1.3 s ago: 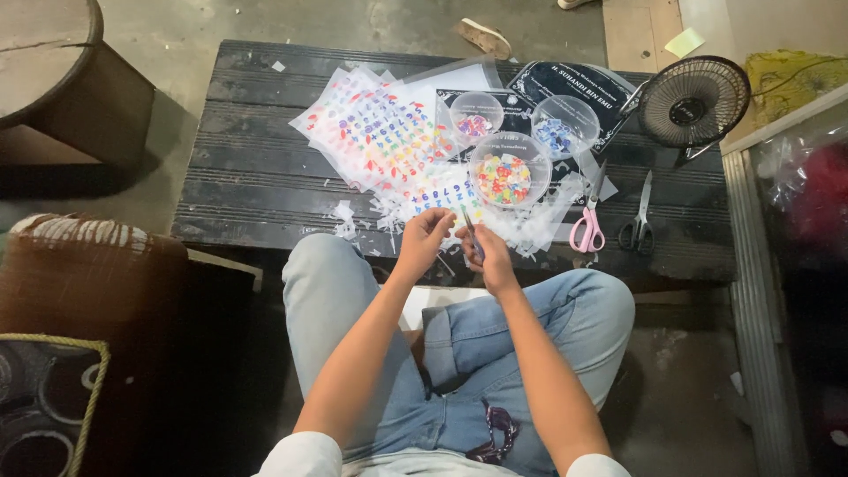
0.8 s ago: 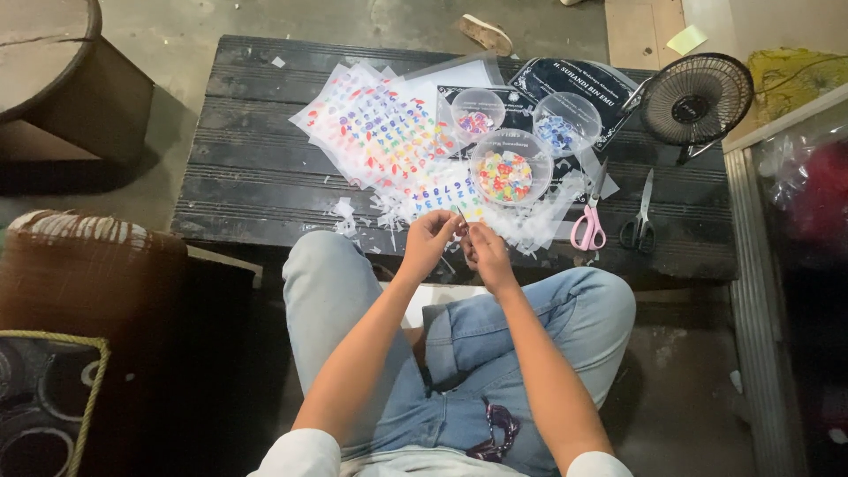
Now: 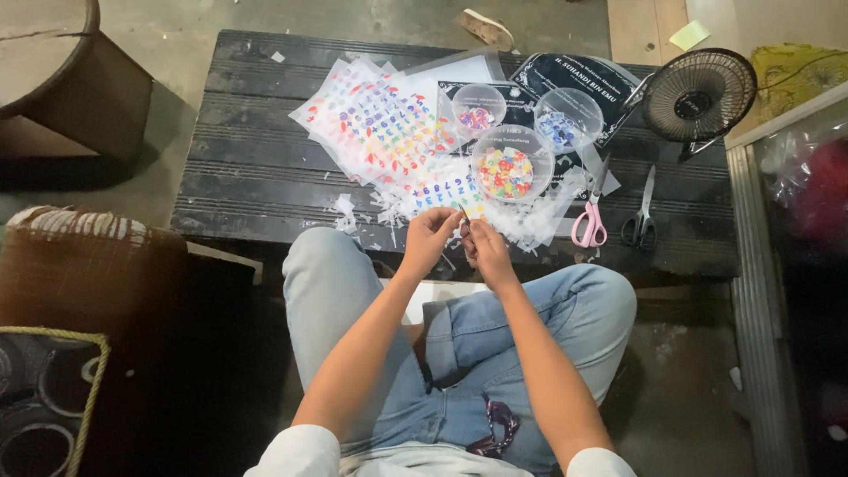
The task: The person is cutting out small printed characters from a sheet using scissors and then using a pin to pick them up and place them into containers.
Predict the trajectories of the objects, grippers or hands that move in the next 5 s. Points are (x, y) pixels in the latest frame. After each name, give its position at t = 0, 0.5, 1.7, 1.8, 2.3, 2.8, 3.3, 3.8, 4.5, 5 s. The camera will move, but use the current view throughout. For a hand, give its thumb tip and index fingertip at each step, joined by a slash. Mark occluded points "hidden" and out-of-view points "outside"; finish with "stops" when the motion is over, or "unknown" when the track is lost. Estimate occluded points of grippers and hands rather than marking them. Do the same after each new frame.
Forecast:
small dark-handled snipping scissors: (468, 225) (467, 223) (490, 217) (489, 217) (468, 222) (470, 223) (469, 221) (487, 225) (487, 222) (482, 216)
left hand: (457, 217)/(459, 218) (456, 218)/(458, 219) (469, 236)/(471, 232) (466, 233)/(469, 231) (459, 217)/(460, 221) (460, 220)/(462, 222) (460, 219)/(461, 221) (456, 228)/(461, 224) (463, 225)/(465, 222) (457, 219)/(461, 220)
right hand: (475, 220)/(461, 236) (474, 222)/(462, 238) (475, 219)/(476, 227) (475, 218)/(476, 229) (474, 219)/(465, 223) (475, 217)/(470, 227) (475, 218)/(471, 229) (468, 221)/(475, 228) (473, 222)/(472, 226) (490, 211)/(470, 222)

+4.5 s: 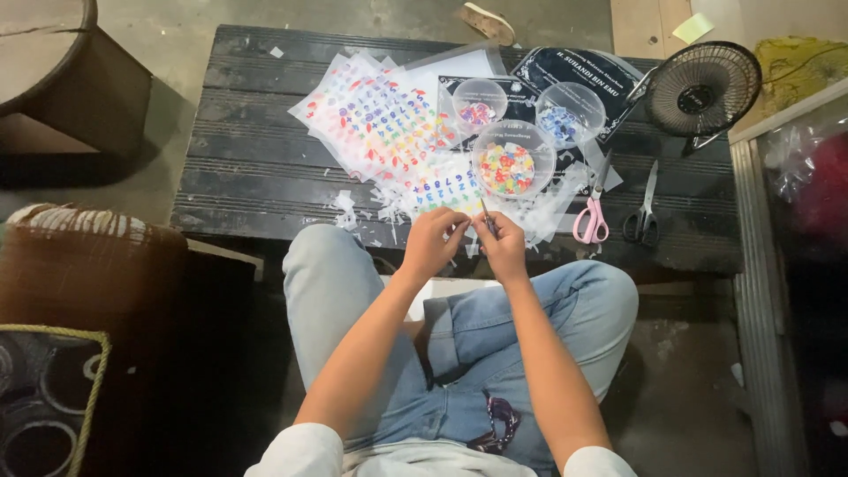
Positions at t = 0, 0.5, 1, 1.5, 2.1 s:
right hand: (476, 220)/(475, 225) (492, 210)/(472, 221) (481, 216)/(466, 235) stops

